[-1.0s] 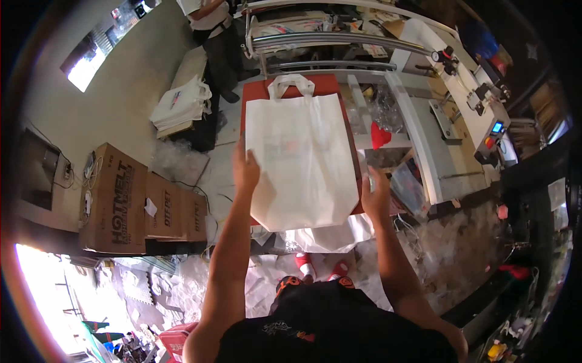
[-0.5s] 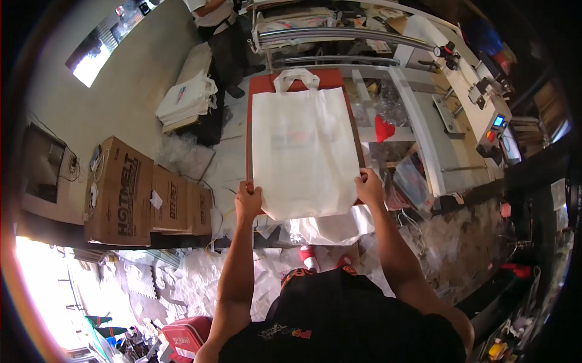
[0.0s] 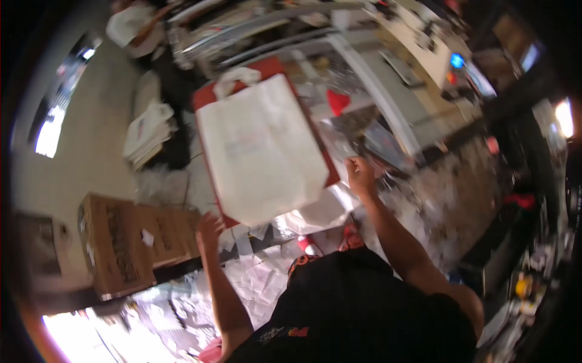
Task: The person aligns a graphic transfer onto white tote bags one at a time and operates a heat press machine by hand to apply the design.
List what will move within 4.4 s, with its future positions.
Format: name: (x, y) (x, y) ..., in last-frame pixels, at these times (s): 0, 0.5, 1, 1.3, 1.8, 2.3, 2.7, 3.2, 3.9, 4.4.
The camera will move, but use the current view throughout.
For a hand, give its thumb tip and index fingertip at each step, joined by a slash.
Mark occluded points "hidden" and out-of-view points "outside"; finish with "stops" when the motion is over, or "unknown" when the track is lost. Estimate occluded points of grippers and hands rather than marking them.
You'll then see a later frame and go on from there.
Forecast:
DepEd logo transfer sheet: hidden (381, 145) (382, 143) (385, 190) (346, 212) (275, 198) (269, 196) (266, 215) (268, 180) (258, 138)
left hand: (210, 221)/(211, 214) (278, 293)/(274, 295) (302, 285)/(300, 287) (334, 245)/(329, 238) (305, 205)/(298, 192) (222, 217)/(211, 215) (215, 216)/(210, 210) (211, 246)/(204, 256) (223, 196)/(217, 196) (225, 146)/(223, 145)
right hand: (348, 161)/(348, 161) (391, 162)/(395, 158) (391, 150)/(394, 143) (386, 184)/(381, 183) (393, 208)/(384, 194) (348, 169)/(346, 153) (342, 160)/(342, 140) (380, 182)/(386, 188) (316, 157)/(320, 142) (290, 122)/(291, 118)

